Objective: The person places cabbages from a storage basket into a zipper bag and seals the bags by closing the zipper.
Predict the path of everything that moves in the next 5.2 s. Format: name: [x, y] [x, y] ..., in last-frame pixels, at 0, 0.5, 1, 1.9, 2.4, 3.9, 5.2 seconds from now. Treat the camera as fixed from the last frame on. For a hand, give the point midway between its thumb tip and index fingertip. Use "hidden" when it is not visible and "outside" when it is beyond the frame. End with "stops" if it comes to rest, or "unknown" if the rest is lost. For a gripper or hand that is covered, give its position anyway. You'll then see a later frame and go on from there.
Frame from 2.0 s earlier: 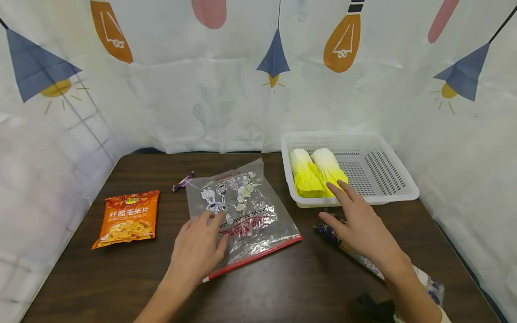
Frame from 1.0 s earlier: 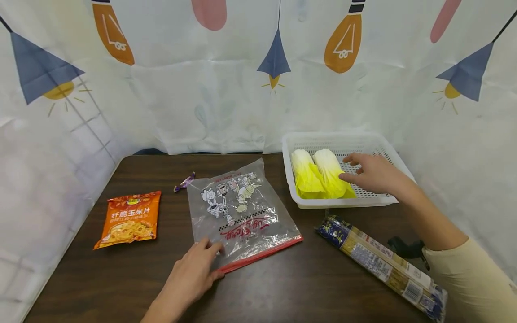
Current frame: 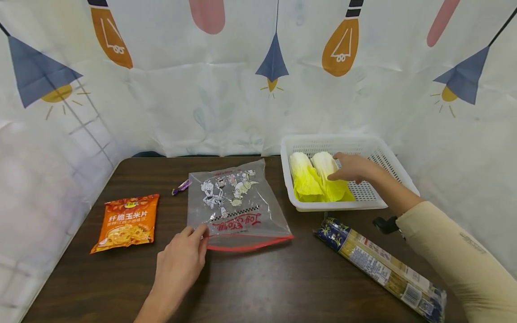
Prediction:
clear printed zipper bag with red seal: [237, 206] [237, 202] [236, 198] [233, 195] [227, 191] [214, 186] [213, 182]
yellow and white napa cabbage: [330, 177] [330, 177] [330, 177] [338, 172] [341, 165] [295, 204] [265, 249]
left hand: [198, 242] [195, 231] [195, 224] [192, 217] [182, 208] [171, 190] [176, 193]
right hand: [325, 168] [323, 171] [321, 171] [331, 161] [334, 151] [291, 190] [257, 231]

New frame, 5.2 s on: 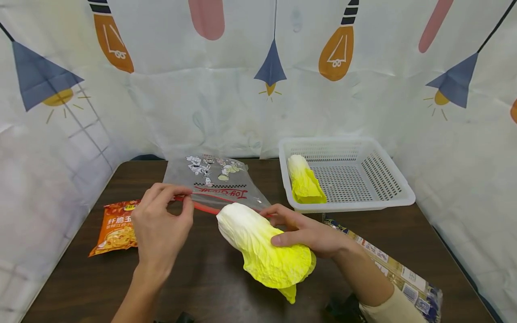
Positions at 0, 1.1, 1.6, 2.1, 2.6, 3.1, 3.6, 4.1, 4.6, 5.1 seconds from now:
clear printed zipper bag with red seal: [213, 184] [217, 181] [215, 179] [204, 177] [204, 177] [223, 177] [227, 176] [233, 183] [232, 184] [221, 184]
yellow and white napa cabbage: [265, 248] [268, 227] [265, 220] [256, 232] [248, 238] [248, 225] [249, 217] [255, 206] [255, 202] [251, 197]
left hand: [177, 195] [191, 199] [193, 203] [196, 198] [209, 204] [221, 214] [226, 217] [230, 221] stops
right hand: [256, 231] [263, 216] [263, 213] [254, 223] [245, 227] [247, 223] [248, 219] [255, 213] [258, 212] [262, 209]

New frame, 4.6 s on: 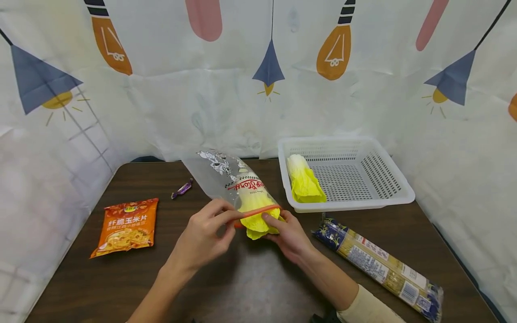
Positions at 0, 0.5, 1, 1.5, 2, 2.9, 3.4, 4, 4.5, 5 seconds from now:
yellow and white napa cabbage: [254, 202] [251, 197] [249, 198] [248, 204] [242, 206] stops
left hand: [231, 223] [230, 224] [228, 221] [218, 211] [210, 206] [213, 206] stops
right hand: [258, 212] [262, 209] [261, 212] [260, 221] [258, 223] [286, 199] [298, 173] [295, 159] [295, 152] [295, 165]

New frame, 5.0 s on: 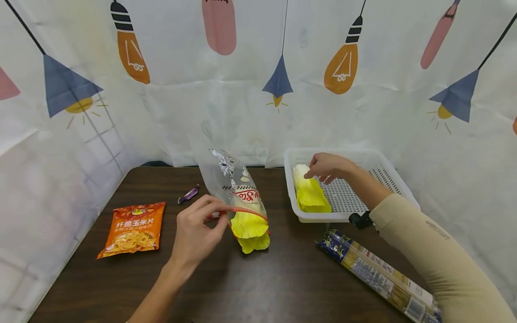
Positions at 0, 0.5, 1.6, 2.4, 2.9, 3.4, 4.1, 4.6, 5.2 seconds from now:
yellow and white napa cabbage: [309, 189] [308, 189] [311, 189] [316, 185] [320, 180] [320, 174] [315, 174] [300, 187] [283, 229]
right hand: [301, 174] [295, 181] [298, 180] [302, 173] [308, 167] [311, 161] [307, 160] [294, 174] [280, 215]

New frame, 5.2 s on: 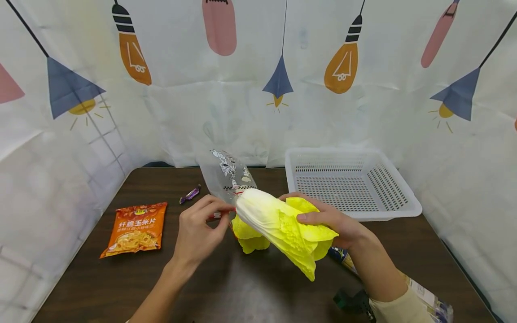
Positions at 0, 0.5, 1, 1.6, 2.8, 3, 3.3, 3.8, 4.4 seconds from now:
yellow and white napa cabbage: [284, 228] [277, 249] [273, 244] [262, 241] [253, 231] [252, 233] [252, 232] [251, 219] [249, 212]
left hand: [222, 214] [222, 214] [221, 214] [224, 217] [229, 219] [230, 217] [231, 218] [234, 223] [238, 225]
right hand: [281, 214] [270, 236] [270, 240] [256, 240] [251, 232] [249, 235] [250, 234] [250, 223] [256, 221]

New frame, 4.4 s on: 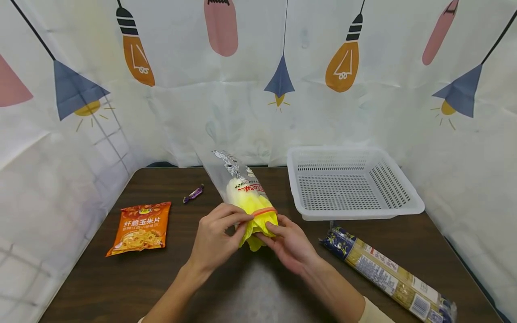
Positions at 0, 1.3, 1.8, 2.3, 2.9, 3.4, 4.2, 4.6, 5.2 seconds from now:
clear printed zipper bag with red seal: [238, 186] [242, 188] [243, 188] [239, 189] [236, 195] [227, 200] [239, 200] stops
yellow and white napa cabbage: [256, 235] [256, 242] [255, 245] [249, 250] [250, 255] [259, 231] [260, 198] [256, 195] [255, 195]
yellow and white napa cabbage: [252, 210] [251, 217] [249, 214] [244, 215] [242, 219] [234, 206] [225, 193] stops
left hand: [242, 223] [231, 214] [227, 203] [217, 195] [211, 196] [187, 190] [183, 186] [178, 183] [177, 179]
right hand: [259, 219] [266, 237] [262, 242] [258, 237] [252, 244] [265, 223] [282, 194] [283, 186] [285, 177]

